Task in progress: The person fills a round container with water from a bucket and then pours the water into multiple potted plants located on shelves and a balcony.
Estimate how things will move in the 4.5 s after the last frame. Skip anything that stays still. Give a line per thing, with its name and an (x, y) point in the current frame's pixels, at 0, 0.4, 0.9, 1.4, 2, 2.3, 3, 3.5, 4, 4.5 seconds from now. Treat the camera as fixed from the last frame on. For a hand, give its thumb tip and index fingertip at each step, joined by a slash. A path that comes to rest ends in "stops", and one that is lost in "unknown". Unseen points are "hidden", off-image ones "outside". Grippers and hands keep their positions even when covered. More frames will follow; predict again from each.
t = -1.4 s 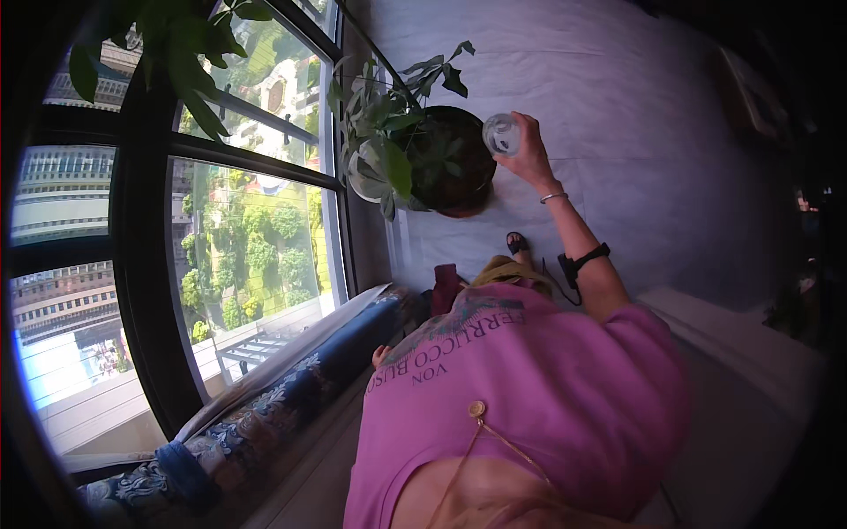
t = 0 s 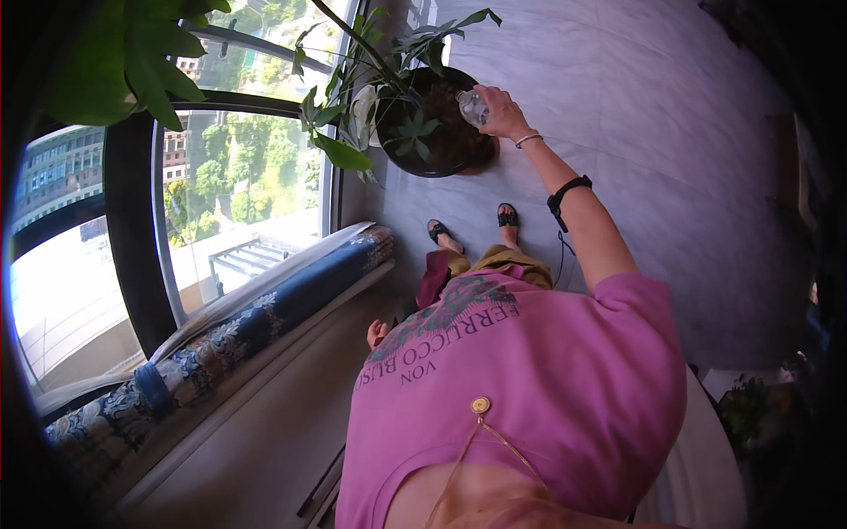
clear round plastic bottle: (474, 108) (484, 97) (642, 148) (798, 297) (811, 340) (807, 362) hidden hidden hidden hidden
left hand: (382, 317)/(376, 313) (379, 281)/(375, 276) (409, 203)/(406, 195) (531, 161)/(526, 153) (642, 108)/(640, 106) (740, 136)/(742, 134) (760, 179)/(759, 176) (808, 266)/(808, 261) (800, 233)/(799, 231) unknown
right hand: (482, 122)/(477, 86) (481, 114)/(490, 69) (620, 165)/(682, 126) (787, 291)/(813, 297) unknown

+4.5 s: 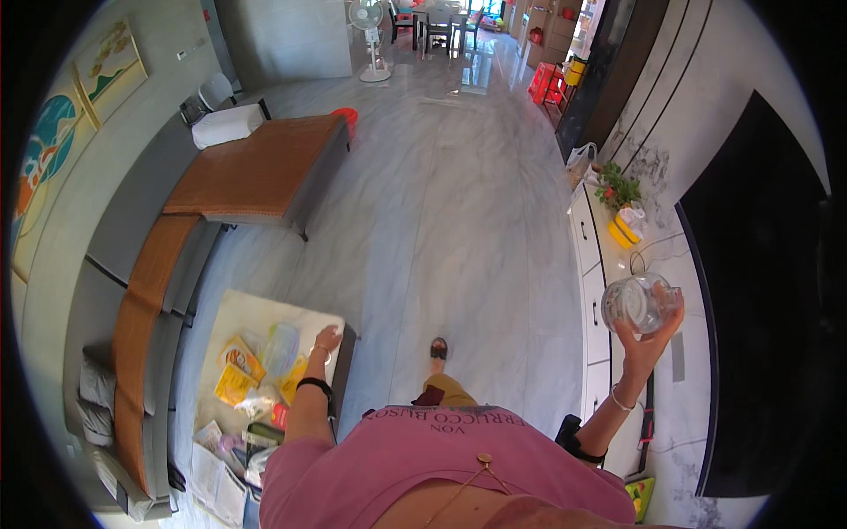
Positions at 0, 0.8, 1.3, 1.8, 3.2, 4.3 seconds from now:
clear round plastic bottle: (638, 305) (491, 68) (452, 32) (418, 14) (313, 7) (250, 23)
left hand: (341, 333)/(334, 326) (317, 281)/(315, 286) (331, 143)/(326, 143) (330, 164)/(330, 169) (284, 106)/(283, 109) (234, 101)/(234, 102)
right hand: (617, 319)/(674, 286) (482, 76)/(505, 56) (445, 38)/(462, 23) (413, 19)/(425, 8) (312, 9)/(316, 2) (250, 24)/(252, 18)

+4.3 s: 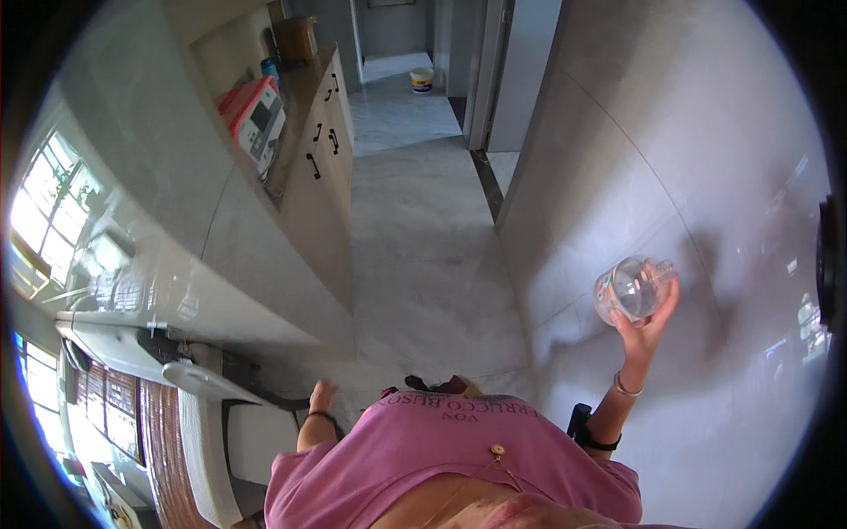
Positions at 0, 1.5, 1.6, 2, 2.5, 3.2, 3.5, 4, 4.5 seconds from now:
clear round plastic bottle: (633, 291) (485, 37) (477, 33) (448, 17) (428, 8) outside outside outside outside
left hand: (336, 387)/(339, 385) (391, 121)/(389, 119) (387, 117)/(385, 119) (359, 141)/(357, 146) (360, 83)/(358, 86) (352, 87)/(352, 89) (353, 68)/(353, 69) (382, 40)/(381, 41) (381, 37)/(379, 40)
right hand: (618, 312)/(670, 268) (476, 41)/(499, 29) (472, 38)/(492, 26) (445, 23)/(456, 11) (424, 11)/(436, 4) (413, 2)/outside outside outside outside

